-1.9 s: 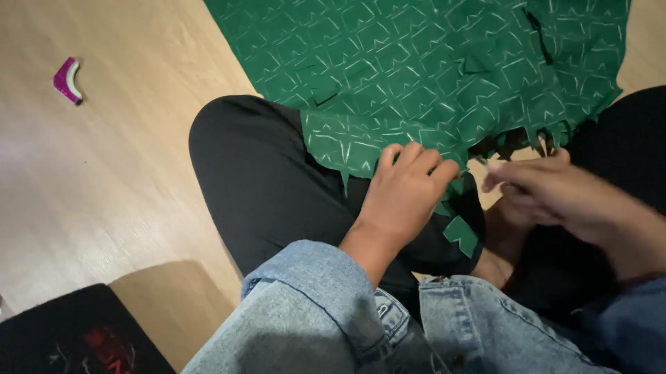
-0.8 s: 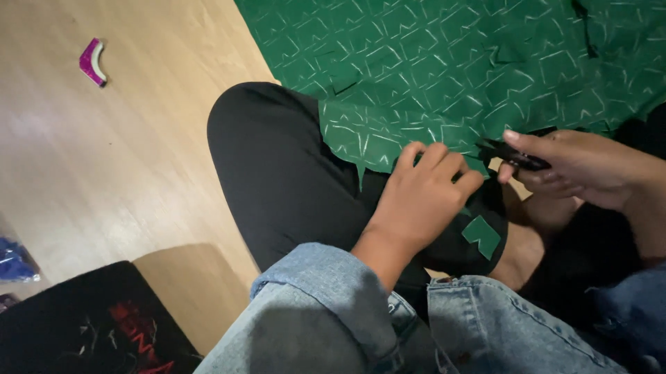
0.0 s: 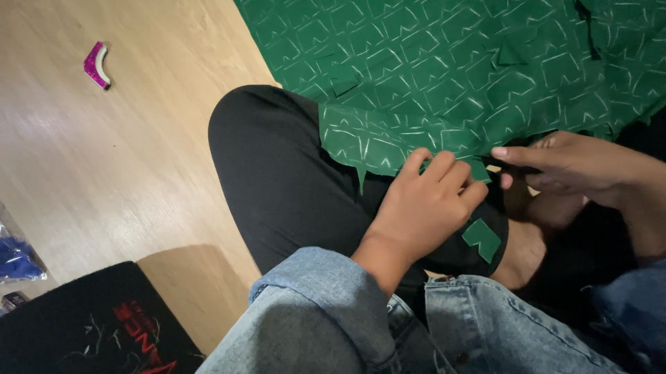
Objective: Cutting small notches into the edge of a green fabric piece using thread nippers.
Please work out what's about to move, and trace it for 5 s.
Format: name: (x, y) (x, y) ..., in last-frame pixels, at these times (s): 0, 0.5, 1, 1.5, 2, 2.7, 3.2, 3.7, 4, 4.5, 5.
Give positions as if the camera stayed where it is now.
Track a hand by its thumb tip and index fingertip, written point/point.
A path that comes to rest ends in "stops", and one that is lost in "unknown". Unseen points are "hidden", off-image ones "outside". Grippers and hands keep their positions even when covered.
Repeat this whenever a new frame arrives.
black thread nippers: (512, 167) (508, 165) (505, 159) (501, 162) (502, 168) (513, 178) (513, 180) (515, 167) (518, 162) (495, 151) (490, 157)
left hand: (461, 176)/(466, 194) (459, 178)/(466, 191) (461, 195)/(463, 206) (440, 183)/(429, 178) (430, 164)/(458, 164) (440, 180)/(458, 174) (440, 181)/(464, 174) (437, 183)/(464, 181) (439, 182)/(461, 187) (446, 184)/(467, 185) (442, 177)/(466, 176)
right hand: (496, 155)/(501, 192) (488, 150)/(496, 182) (491, 147)/(499, 181) (488, 150)/(496, 180) (605, 159)/(535, 170) (493, 167)/(509, 208) (499, 167)/(514, 209) (500, 148)/(499, 196) (500, 140)/(492, 182) (481, 171)/(511, 176) (478, 182)/(503, 177)

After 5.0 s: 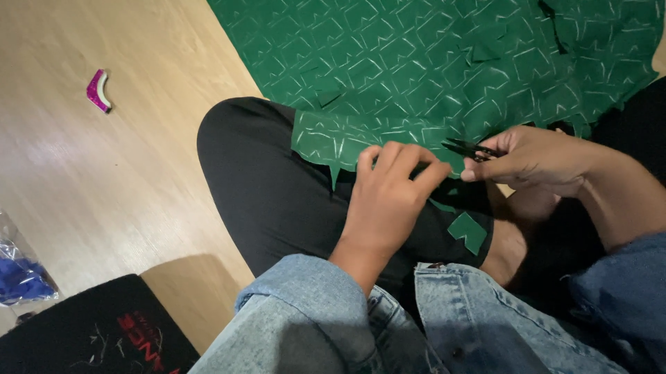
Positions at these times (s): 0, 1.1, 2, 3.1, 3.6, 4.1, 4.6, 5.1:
black thread nippers: (471, 152) (498, 172) (492, 174) stops
right hand: (462, 177)/(485, 171) (478, 158)/(489, 197) (475, 158)/(483, 195) (476, 157)/(483, 195) (478, 157)/(489, 194) (473, 156)/(481, 194) stops

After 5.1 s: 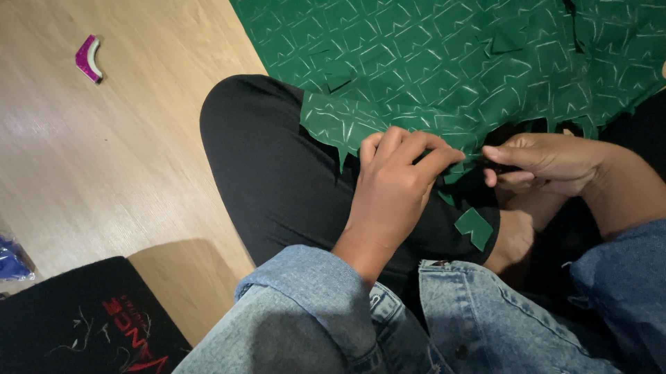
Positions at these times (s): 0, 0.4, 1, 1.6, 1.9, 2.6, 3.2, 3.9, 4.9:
black thread nippers: (498, 166) (496, 166) (495, 167) (496, 167) (500, 167) (490, 131) (492, 128) (490, 130) (490, 133)
left hand: (442, 161)/(459, 157) (437, 161)/(461, 155) (440, 162)/(461, 155) (439, 162)/(460, 156) (436, 163)/(460, 156) (438, 175)/(466, 160) (435, 168)/(451, 175) (475, 205)/(480, 191) (447, 148)/(467, 165)
right hand: (484, 149)/(488, 187) (482, 150)/(484, 186) (481, 150)/(485, 187) (480, 152)/(490, 184) (482, 152)/(493, 184) (476, 148)/(498, 160) (479, 143)/(524, 146) (478, 148)/(518, 152) (481, 149)/(521, 156)

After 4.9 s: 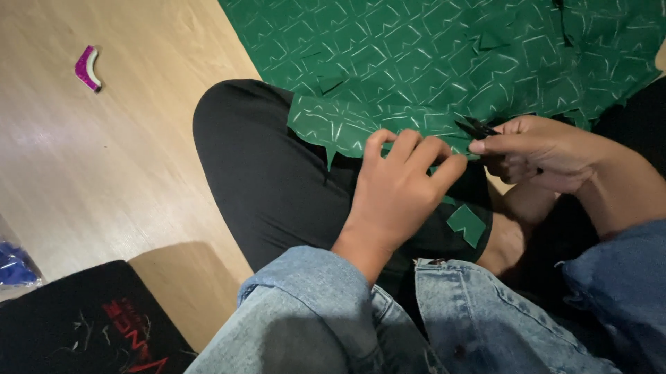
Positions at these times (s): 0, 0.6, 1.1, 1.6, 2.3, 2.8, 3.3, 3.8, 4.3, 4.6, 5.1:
black thread nippers: (480, 131) (509, 130) (512, 166) (505, 194) (500, 192) (497, 187) stops
left hand: (434, 147)/(453, 163) (426, 149)/(450, 159) (424, 157)/(447, 156) (431, 164)/(448, 158) (433, 169)/(448, 164) (435, 173)/(452, 166) (439, 170)/(450, 173) (436, 165)/(447, 177) stops
right hand: (472, 147)/(511, 153) (498, 112)/(478, 150) (507, 139)/(475, 170) (492, 168)/(484, 198) (487, 169)/(483, 199) (484, 168)/(484, 195) stops

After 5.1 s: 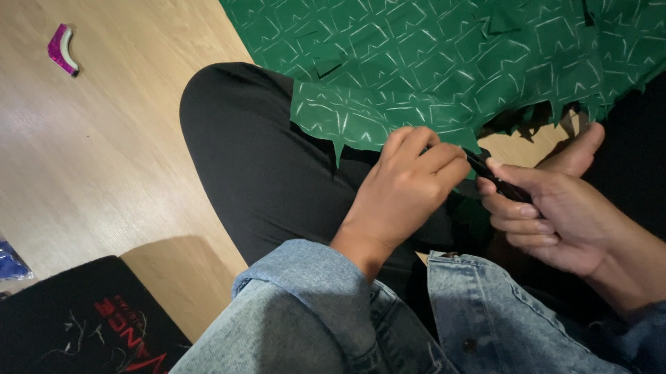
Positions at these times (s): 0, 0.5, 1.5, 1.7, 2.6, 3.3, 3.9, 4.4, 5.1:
black thread nippers: (503, 183) (503, 182) (548, 162) (497, 123) (490, 124) (484, 123) (486, 124) (504, 148) (484, 141)
green fabric sheet with white markings: (447, 54) (448, 55) (450, 56) (450, 53) (455, 54) (460, 50) (462, 51) (459, 57) (460, 52)
left hand: (443, 155)/(453, 174) (444, 157)/(455, 174) (439, 160)/(458, 174) (445, 159)/(456, 174) (469, 173)/(447, 181) (442, 150)/(443, 138) (459, 155)/(459, 130) (447, 160)/(450, 130) (448, 160)/(447, 128)
right hand: (490, 164)/(491, 191) (491, 163)/(488, 189) (523, 130)/(515, 177) (595, 132)/(563, 163) (476, 140)/(501, 158) (497, 125)/(469, 152) (466, 146)/(484, 155) (493, 122)/(467, 172) (462, 138)/(486, 164)

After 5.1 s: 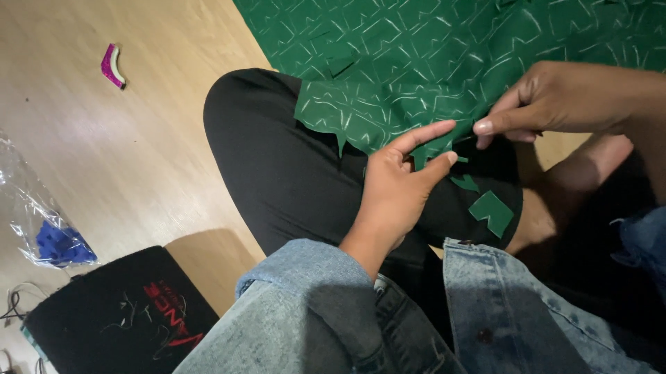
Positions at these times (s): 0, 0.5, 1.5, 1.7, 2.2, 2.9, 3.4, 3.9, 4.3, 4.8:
black thread nippers: (499, 133) (489, 133) (482, 138) (482, 138) (481, 139) (500, 130) (510, 107) (506, 97) (501, 97) (492, 103)
green fabric sheet with white markings: (463, 44) (458, 42) (455, 44) (455, 44) (456, 43) (456, 39) (453, 39) (452, 20) (447, 19) (447, 17)
left hand: (453, 155)/(453, 123) (452, 157)/(455, 126) (446, 159)/(458, 126) (446, 159)/(459, 127) (446, 159)/(458, 126) (447, 163)/(458, 122) (446, 164)/(459, 117) (444, 166)/(460, 118) (446, 168)/(457, 115) (448, 130)/(438, 106)
right hand: (475, 131)/(503, 157) (468, 133)/(476, 156) (465, 138)/(474, 156) (465, 137)/(474, 155) (460, 139)/(478, 158) (501, 123)/(510, 146) (486, 124)/(494, 143) (490, 118)/(503, 126) (473, 120)/(508, 131) (461, 130)/(474, 138)

